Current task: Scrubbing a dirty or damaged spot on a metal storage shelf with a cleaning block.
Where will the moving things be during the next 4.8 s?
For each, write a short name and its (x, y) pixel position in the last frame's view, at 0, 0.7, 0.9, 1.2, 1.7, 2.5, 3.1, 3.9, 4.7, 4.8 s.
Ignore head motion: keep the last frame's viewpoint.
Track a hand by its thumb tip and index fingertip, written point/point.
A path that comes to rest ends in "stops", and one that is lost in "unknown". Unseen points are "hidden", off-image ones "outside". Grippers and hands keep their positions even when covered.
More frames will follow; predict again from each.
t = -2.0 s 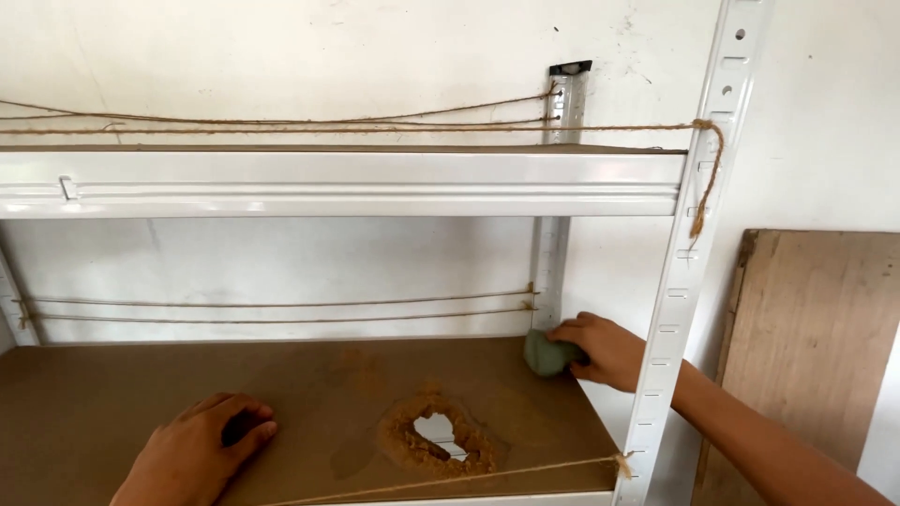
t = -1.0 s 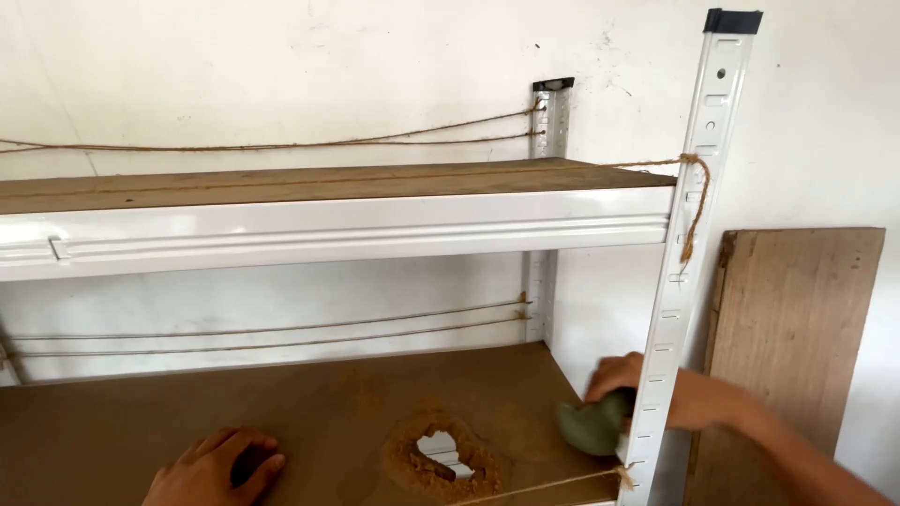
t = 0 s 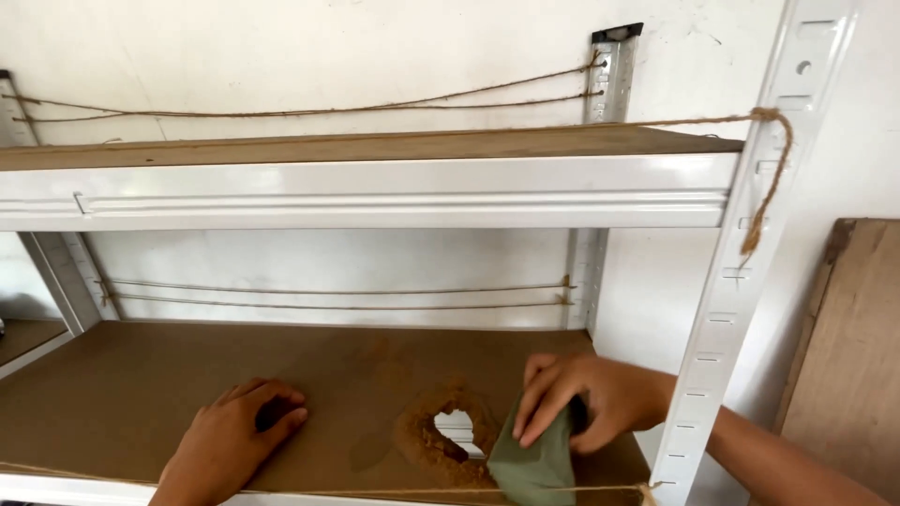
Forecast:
green sponge block: (536, 458) (654, 394) (653, 382) (601, 440) (607, 449) (610, 401) (616, 396) (405, 332) (418, 363) (429, 351)
right hand: (578, 442)/(531, 440) (690, 417)/(684, 422) (665, 389)/(650, 377) (638, 422)/(603, 453) (647, 430)/(620, 469) (628, 402)/(603, 416) (651, 379)/(623, 393) (441, 330)/(402, 309) (464, 339)/(411, 349) (464, 331)/(418, 342)

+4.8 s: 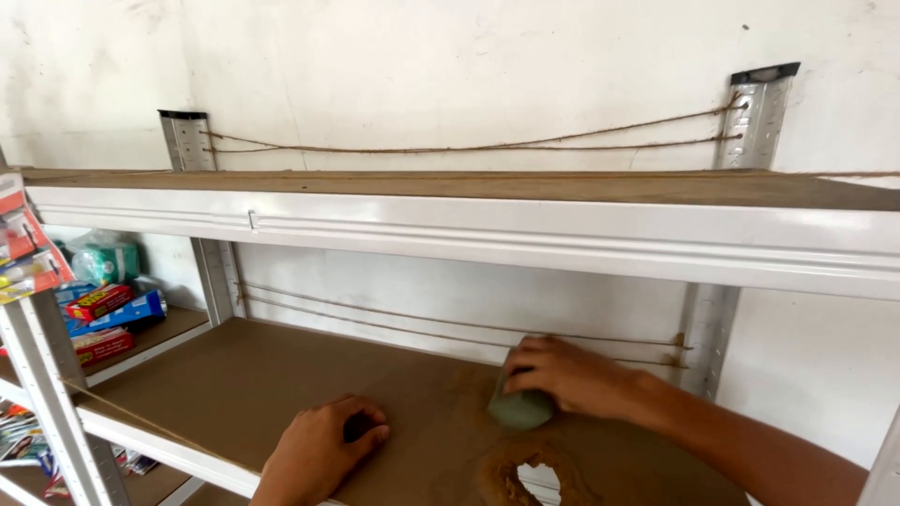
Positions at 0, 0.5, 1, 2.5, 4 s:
green sponge block: (520, 401) (534, 389) (698, 437) (607, 447) outside
right hand: (560, 386)/(510, 389) (571, 379)/(524, 373) (731, 433)/(687, 420) (634, 475)/(607, 430) outside

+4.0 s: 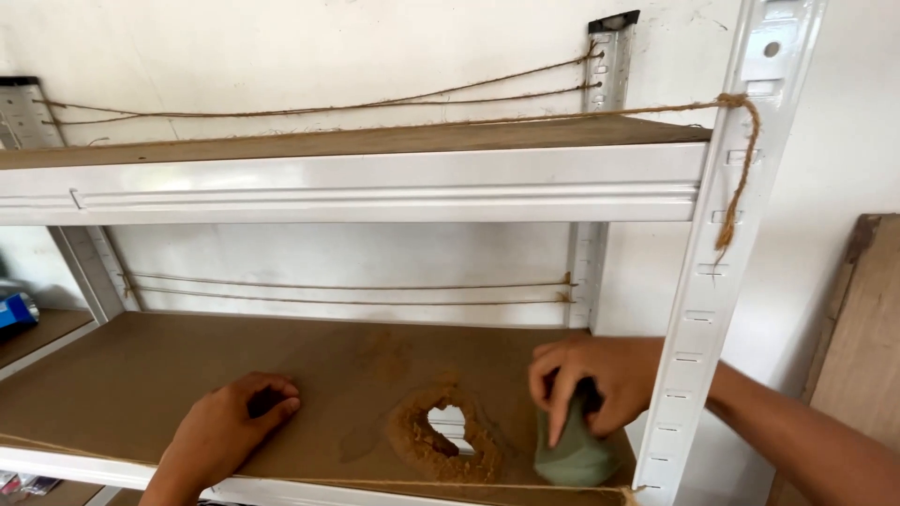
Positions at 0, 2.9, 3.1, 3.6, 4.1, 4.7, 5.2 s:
green sponge block: (572, 447) outside outside (197, 192) (813, 121) (800, 135) outside
left hand: (291, 405)/(288, 403) outside outside (242, 222)/(165, 158) (746, 194)/(865, 48) (715, 197)/(812, 135) outside
right hand: (595, 427)/(558, 441) (686, 266)/(678, 233) (800, 301)/(755, 287) (716, 301)/(686, 282) (749, 322)/(704, 277) (764, 371)/(681, 320) outside/(682, 504)

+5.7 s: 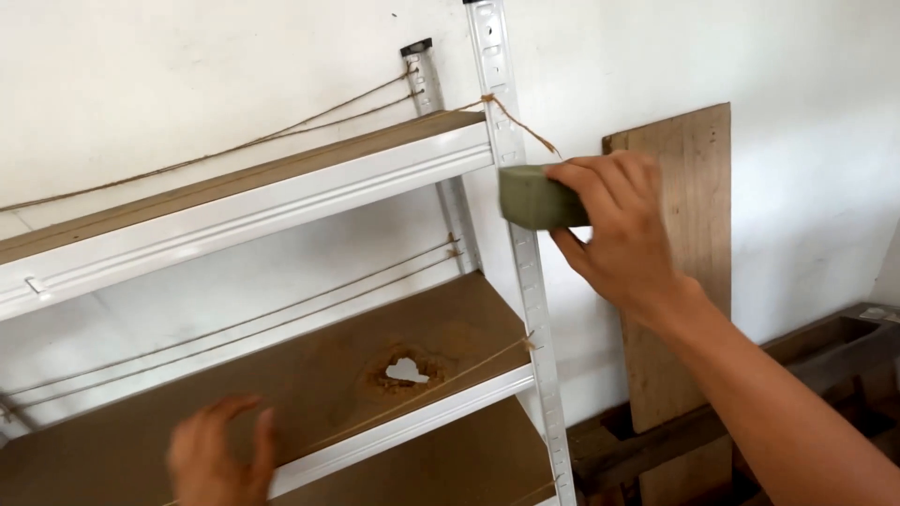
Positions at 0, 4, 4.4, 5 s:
green sponge block: (541, 197) (305, 479) outside outside
right hand: (550, 225)/(543, 178) (276, 503)/(320, 469) outside (239, 451)/(225, 428)

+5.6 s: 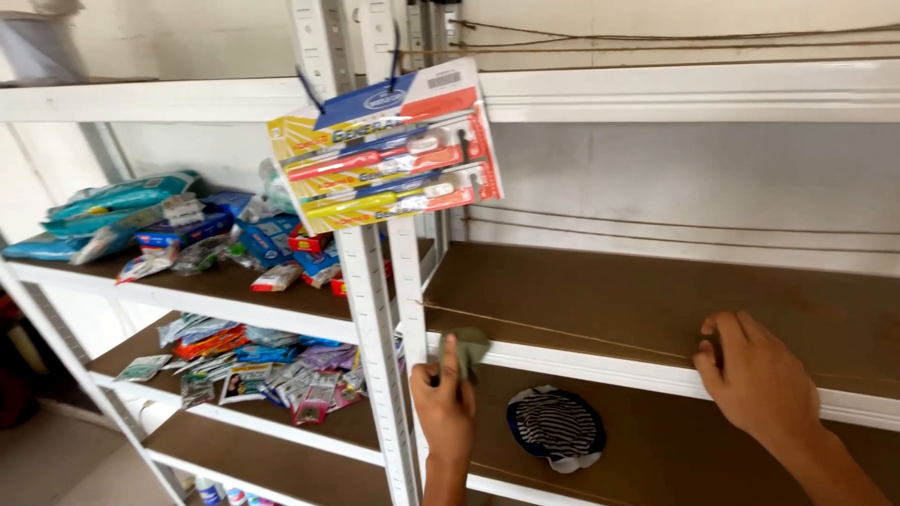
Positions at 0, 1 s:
green sponge block: (463, 353) (403, 321)
left hand: (459, 373)/(450, 337) (411, 354)/(389, 322)

